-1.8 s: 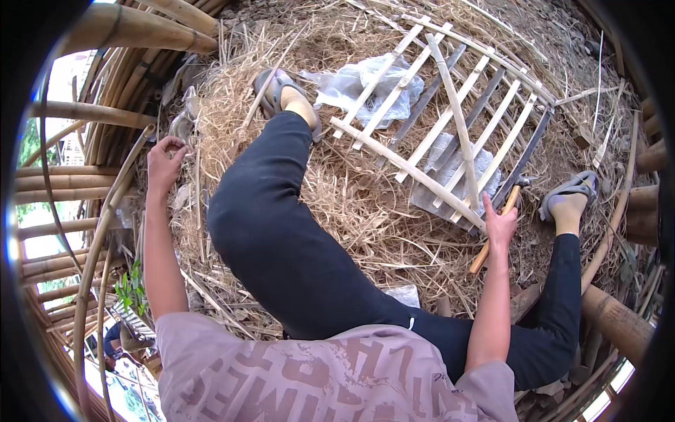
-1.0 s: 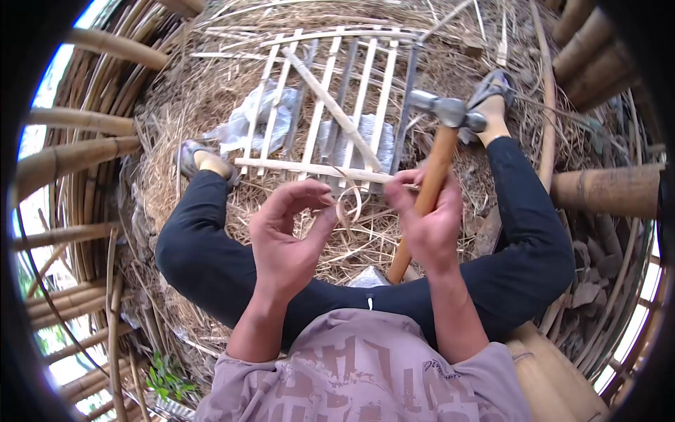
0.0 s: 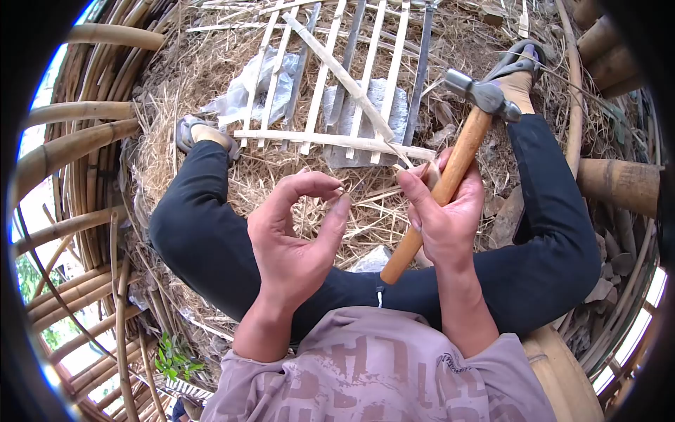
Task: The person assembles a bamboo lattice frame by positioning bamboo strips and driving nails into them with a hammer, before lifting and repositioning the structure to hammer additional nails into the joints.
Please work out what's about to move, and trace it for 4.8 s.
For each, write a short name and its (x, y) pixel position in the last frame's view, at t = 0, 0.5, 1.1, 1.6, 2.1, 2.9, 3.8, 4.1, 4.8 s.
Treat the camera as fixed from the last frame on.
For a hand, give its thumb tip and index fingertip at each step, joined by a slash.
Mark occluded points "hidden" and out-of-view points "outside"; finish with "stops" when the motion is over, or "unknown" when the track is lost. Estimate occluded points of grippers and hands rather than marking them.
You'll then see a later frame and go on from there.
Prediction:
ball-peen hammer with wooden handle: (450, 177) (445, 177) (430, 184) (440, 179) (419, 182) (104, 204) (160, 307) (154, 315) (187, 202)
small metal nail: (346, 190) (352, 174) (327, 180) (339, 189) (312, 168) hidden hidden hidden hidden
curled bamboo shaving: (413, 167) (407, 177) (392, 190) (407, 183) (391, 185) hidden hidden hidden hidden
left hand: (342, 203)/(331, 182) (341, 187)/(346, 169) (311, 190)/(330, 143) (334, 199)/(345, 182) (304, 181)/(315, 169) (172, 381)/(154, 373) (217, 396)/(216, 390) (219, 393)/(216, 385) (263, 323)/(244, 322)
right hand: (400, 176)/(435, 165) (395, 181)/(427, 168) (375, 193)/(413, 177) (381, 190)/(421, 177) (369, 187)/(407, 174) (82, 218)/(87, 192) (177, 319)/(169, 302) (165, 334)/(165, 309) (147, 195)/(147, 194)

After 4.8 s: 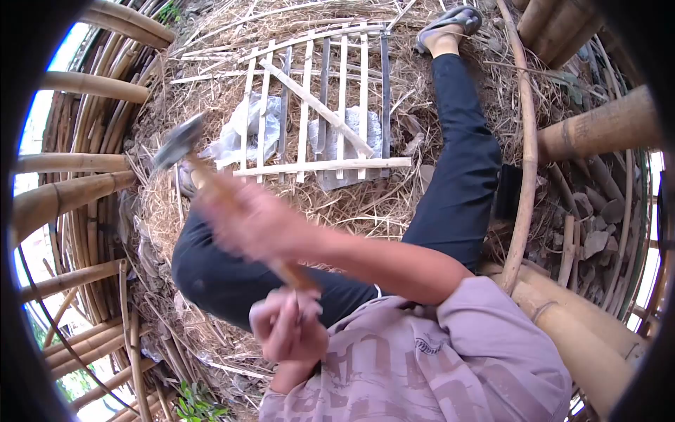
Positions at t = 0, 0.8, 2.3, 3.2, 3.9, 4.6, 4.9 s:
ball-peen hammer with wooden handle: (232, 206) (401, 130) (387, 149) stops
left hand: (301, 300)/(288, 292) (348, 144)/(345, 143) (353, 147)/(350, 144) (360, 145)/(359, 138) stops
right hand: (201, 199)/(193, 205) (384, 117)/(395, 120) (369, 153)/(379, 143) stops

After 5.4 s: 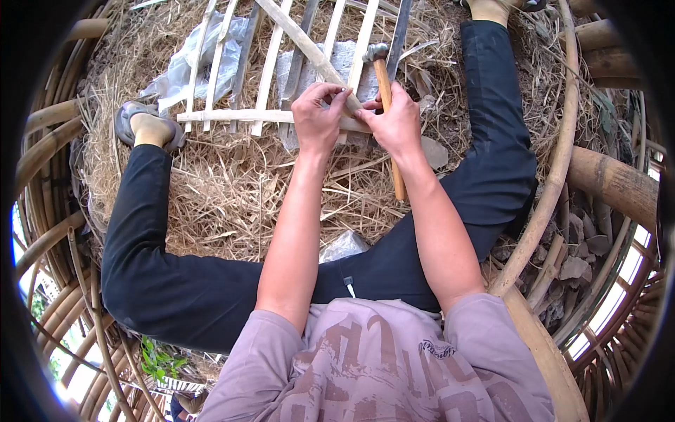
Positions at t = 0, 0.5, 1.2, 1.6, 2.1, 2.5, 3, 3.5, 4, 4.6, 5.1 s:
ball-peen hammer with wooden handle: (388, 113) (388, 112) (388, 112) (388, 112) (389, 112) (389, 112) (391, 110) (376, 119) (381, 123) (390, 114) (363, 148)
right hand: (357, 112)/(378, 100) (358, 111)/(378, 100) (358, 112)/(378, 99) (358, 112)/(378, 99) (358, 110)/(379, 99) (358, 111)/(378, 100) (375, 94)/(382, 96) (369, 124)/(373, 110) (382, 130)/(386, 116) (383, 113)/(387, 106) (352, 146)/(357, 142)

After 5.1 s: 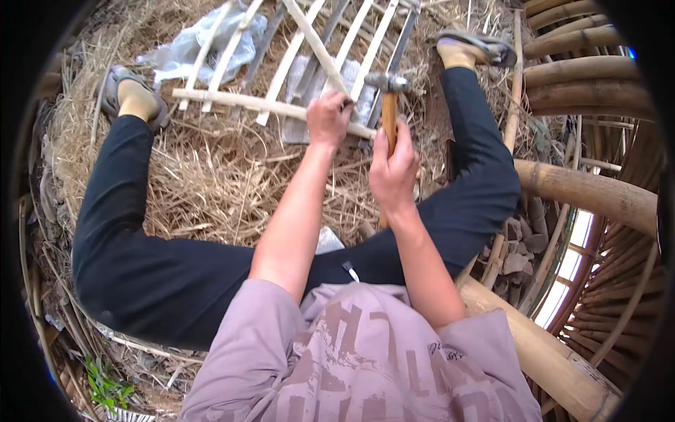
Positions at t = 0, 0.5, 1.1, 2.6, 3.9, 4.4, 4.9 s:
right hand: (382, 132)/(383, 130) (376, 133)/(379, 131) (371, 138)/(377, 133) (382, 137)/(385, 136) (374, 140)/(377, 142) stops

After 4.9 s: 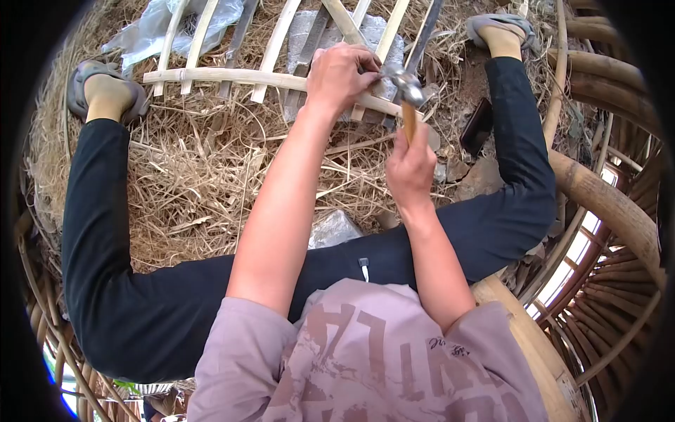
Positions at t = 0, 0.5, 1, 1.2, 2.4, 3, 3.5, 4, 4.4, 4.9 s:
ball-peen hammer with wooden handle: (410, 127) (421, 135) (411, 128) (410, 123) (412, 118) (404, 123) (416, 120) (423, 122) (413, 122) (418, 132)

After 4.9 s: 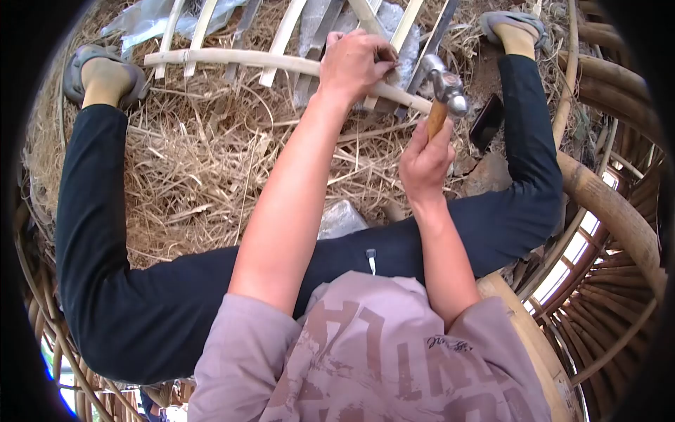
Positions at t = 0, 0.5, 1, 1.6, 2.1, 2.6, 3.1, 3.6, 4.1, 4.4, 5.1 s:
ball-peen hammer with wooden handle: (435, 124) (434, 112) (428, 113) (433, 116) (421, 118) (422, 117) (429, 124) (423, 116) (431, 126) (430, 109) (431, 113)
left hand: (393, 64)/(392, 61) (400, 66)/(393, 59) (398, 64)/(389, 59) (394, 70)/(388, 34) (396, 73)/(387, 30) (396, 71)/(388, 29) (398, 72)/(389, 28) (399, 72)/(384, 26) (395, 69)/(384, 22) (398, 64)/(388, 32) (396, 63)/(392, 33)
right hand: (412, 114)/(418, 110) (421, 114)/(424, 117) (417, 113)/(421, 121) (424, 116)/(427, 122) (409, 118)/(415, 118) (413, 119)/(418, 118) (409, 119)/(417, 119) (415, 115)/(419, 115) (412, 119)/(418, 118) (419, 108)/(420, 115) (421, 112)/(424, 119)

